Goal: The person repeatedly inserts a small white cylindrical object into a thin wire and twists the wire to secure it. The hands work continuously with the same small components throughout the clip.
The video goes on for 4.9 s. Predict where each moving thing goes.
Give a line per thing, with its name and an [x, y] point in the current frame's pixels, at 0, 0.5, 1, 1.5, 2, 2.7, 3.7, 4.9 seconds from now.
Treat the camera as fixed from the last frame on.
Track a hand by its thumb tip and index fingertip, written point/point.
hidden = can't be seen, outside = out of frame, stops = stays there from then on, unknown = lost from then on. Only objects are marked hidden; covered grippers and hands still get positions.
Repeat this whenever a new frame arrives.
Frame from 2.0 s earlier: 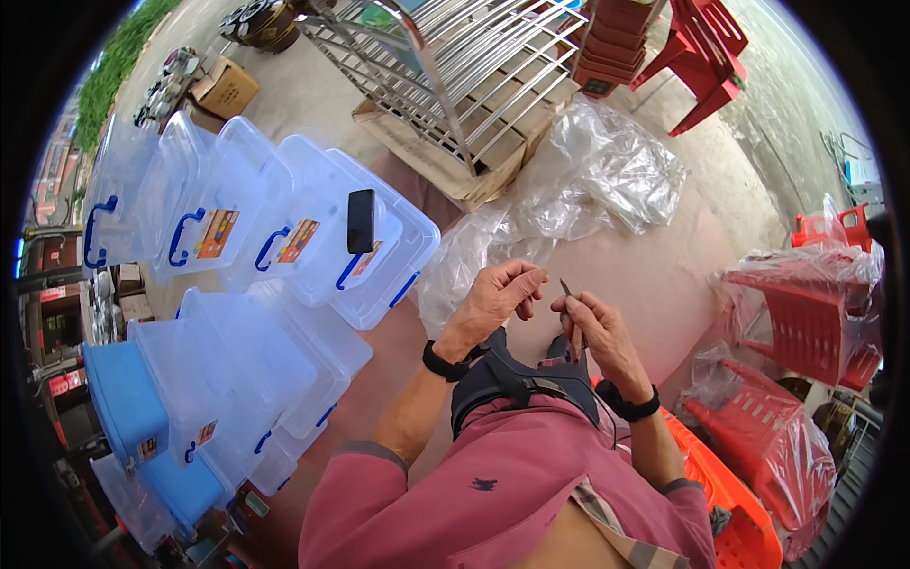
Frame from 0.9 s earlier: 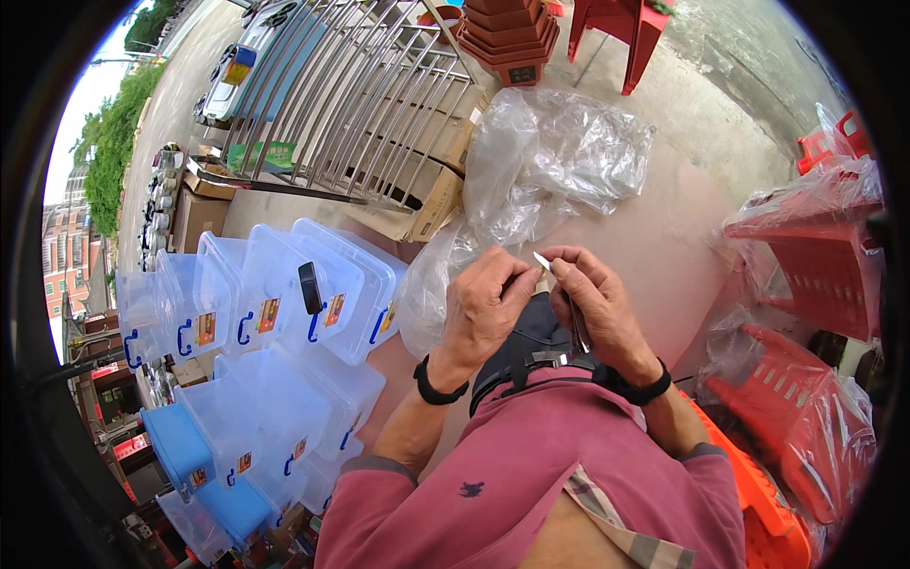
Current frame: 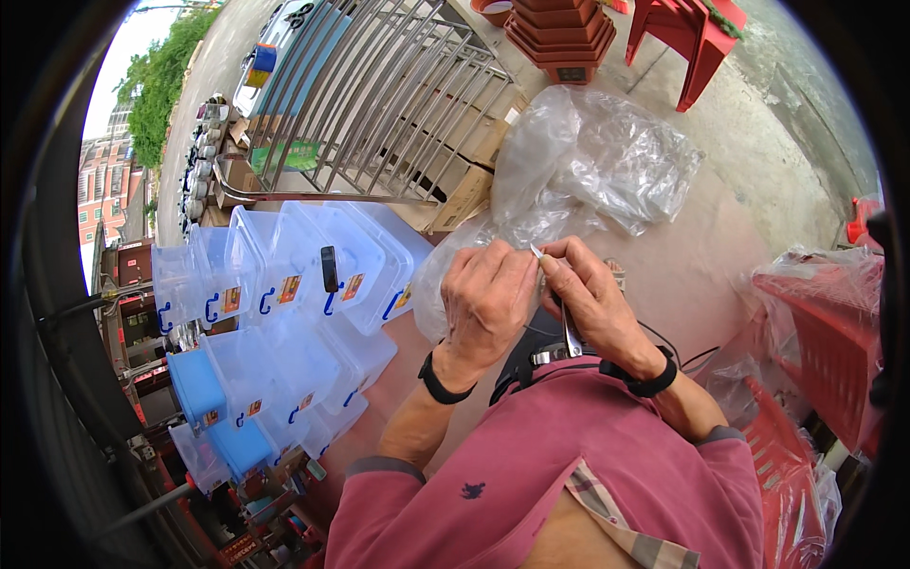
small pocket knife with key ring: [559, 294] [633, 264] [618, 273] [630, 268] [632, 273] [642, 278] [648, 272] [680, 236]
left hand: [531, 263]/[529, 262] [588, 245]/[588, 245] [589, 245]/[595, 242] [590, 237]/[592, 234] [596, 238]/[595, 234] [596, 239]/[592, 236] [606, 234]/[606, 231] [662, 207]/[666, 198]
right hand: [549, 260]/[537, 266] [629, 213]/[600, 227] [611, 231]/[602, 249] [623, 222]/[597, 234] [617, 231]/[612, 254] [628, 237]/[595, 251] [642, 228]/[614, 245] [687, 195]/[665, 211]

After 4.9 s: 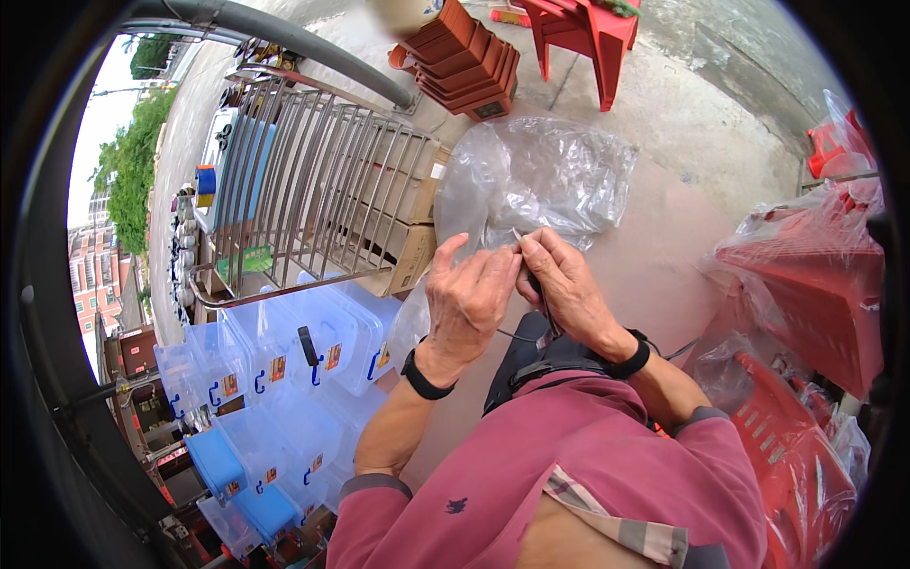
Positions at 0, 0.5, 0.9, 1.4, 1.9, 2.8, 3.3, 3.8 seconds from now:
small pocket knife with key ring: [535, 280] [553, 268] [642, 198] [759, 119] [742, 24] hidden hidden hidden
left hand: [510, 259]/[510, 251] [535, 240]/[537, 230] [629, 172]/[628, 168] [747, 92]/[745, 93] [728, 7]/[725, 5] unknown
right hand: [529, 240]/[519, 260] [553, 226]/[543, 246] [641, 160]/[631, 179] [757, 89]/[745, 96] [735, 4]/[727, 11] unknown

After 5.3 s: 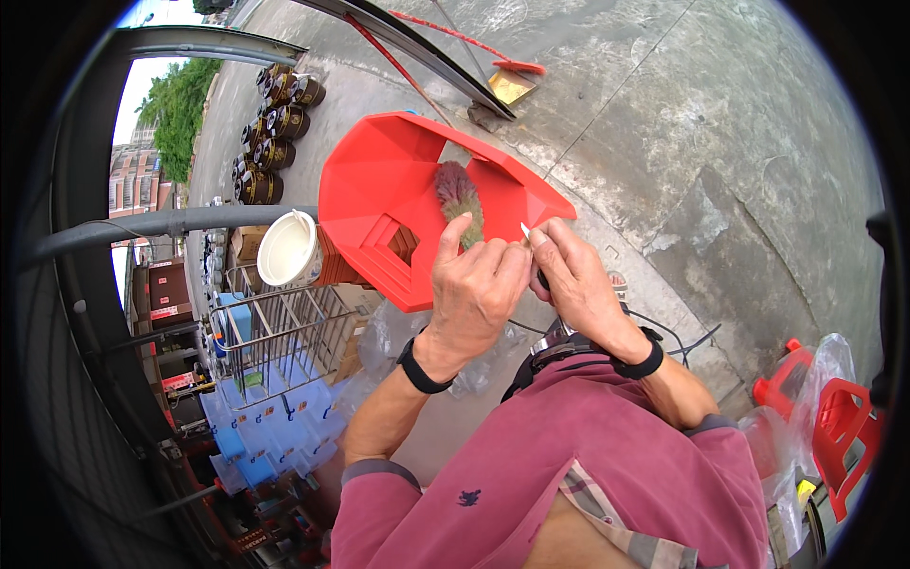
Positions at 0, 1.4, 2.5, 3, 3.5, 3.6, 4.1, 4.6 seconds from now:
small pocket knife with key ring: [543, 273] [545, 271] [579, 279] [576, 277] [582, 281] stops
tiny thin pale stick: [526, 240] [525, 240] [536, 248] [539, 253] [550, 255] stops
left hand: [519, 254]/[516, 256] [517, 253]/[517, 249] [528, 252]/[529, 260] [528, 259]/[528, 255] [539, 265]/[541, 266] [543, 264]/[543, 266] stops
right hand: [535, 239]/[536, 254] [538, 230]/[530, 250] [556, 231]/[544, 244] [542, 258]/[541, 254] [558, 237]/[546, 262] stops

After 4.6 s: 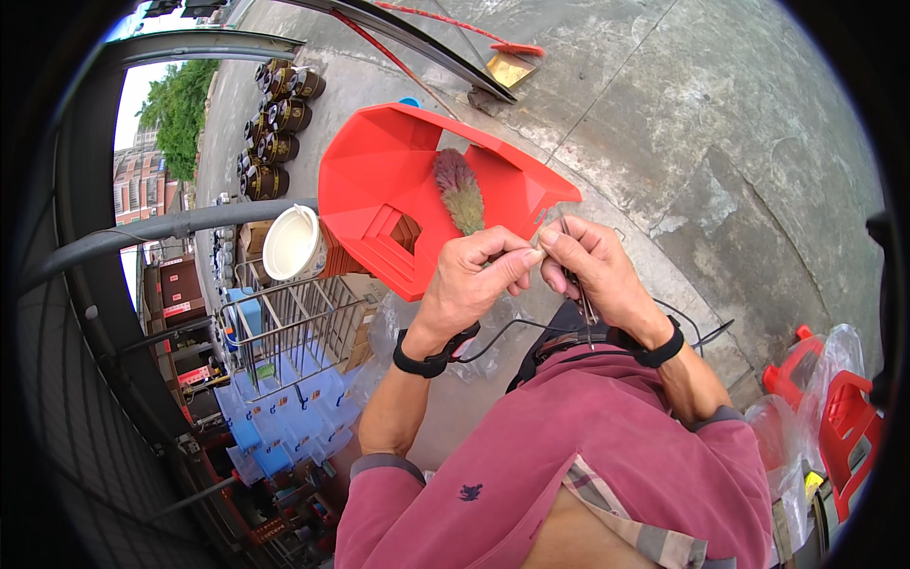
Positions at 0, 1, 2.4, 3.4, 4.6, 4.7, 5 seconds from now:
small pocket knife with key ring: [573, 273] [578, 270] [579, 270] [592, 271] [579, 269] [578, 269] [571, 273]
left hand: [531, 256]/[533, 261] [525, 241]/[537, 255] [522, 237]/[533, 248] [539, 252]/[534, 252] [539, 244]/[539, 242] stops
right hand: [545, 231]/[538, 255] [543, 231]/[538, 243] [547, 235]/[534, 237] [580, 217]/[556, 242] [559, 228]/[545, 239] stops

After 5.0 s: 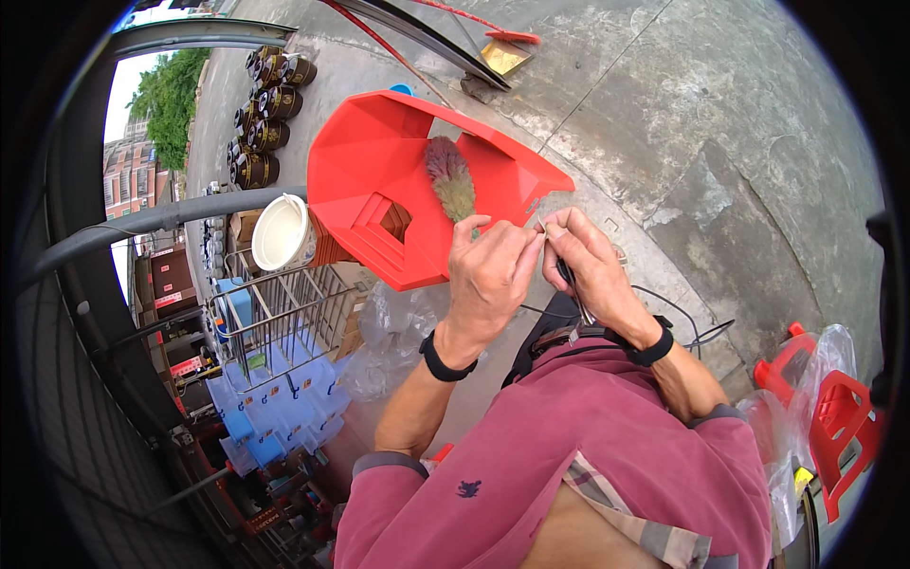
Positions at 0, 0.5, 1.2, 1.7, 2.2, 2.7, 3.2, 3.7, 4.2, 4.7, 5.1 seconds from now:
small pocket knife with key ring: [564, 269] [554, 277] [556, 279] [557, 265] [553, 266] [555, 260] [556, 251] [575, 261] [568, 257] [565, 266] [567, 271]
tiny thin pale stick: [543, 233] [536, 228] [525, 222] [540, 229] [539, 232] [545, 227] [550, 222] [555, 217] [549, 224] stops
left hand: [537, 239]/[535, 239] [531, 244]/[530, 245] [521, 229]/[522, 248] [536, 238]/[527, 246] [533, 238]/[529, 244] [536, 230]/[531, 237] [538, 227]/[536, 231] [547, 228]/[544, 230] stops
right hand: [554, 225]/[539, 236] [549, 236]/[541, 244] [542, 247]/[540, 256] [552, 227]/[537, 233] [549, 229]/[534, 233] [549, 227]/[538, 230] [553, 220]/[543, 225] [567, 215]/[548, 224] [559, 211]/[546, 230] [556, 218]/[546, 236] [560, 219]/[547, 234]

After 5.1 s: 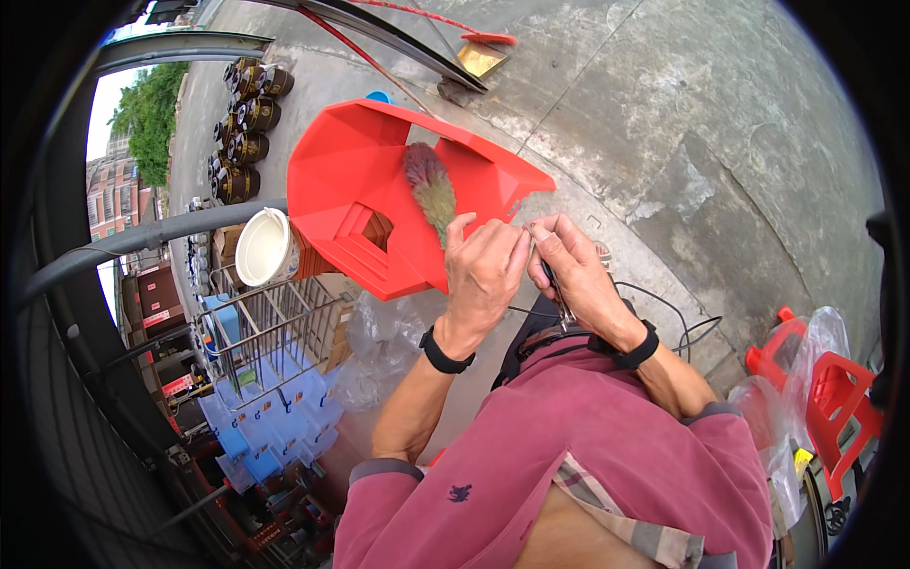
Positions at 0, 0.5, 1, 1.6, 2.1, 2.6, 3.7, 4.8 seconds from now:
small pocket knife with key ring: [550, 275] [552, 265] [545, 274] [542, 275] [540, 280] [537, 280] [539, 280] [531, 265]
tiny thin pale stick: [530, 232] [529, 233] hidden hidden [521, 239] hidden [513, 239] [500, 233]
left hand: [525, 239]/[522, 243] [523, 241]/[518, 245] [523, 248]/[518, 254] [520, 251]/[515, 254] [516, 247]/[514, 253] [507, 247]/[504, 252] stops
right hand: [541, 223]/[529, 239] [540, 220]/[528, 237] [532, 228]/[531, 246] [529, 233]/[531, 253] [532, 232]/[520, 249] [517, 234]/[517, 251] [522, 234]/[516, 250] [512, 221]/[512, 240]

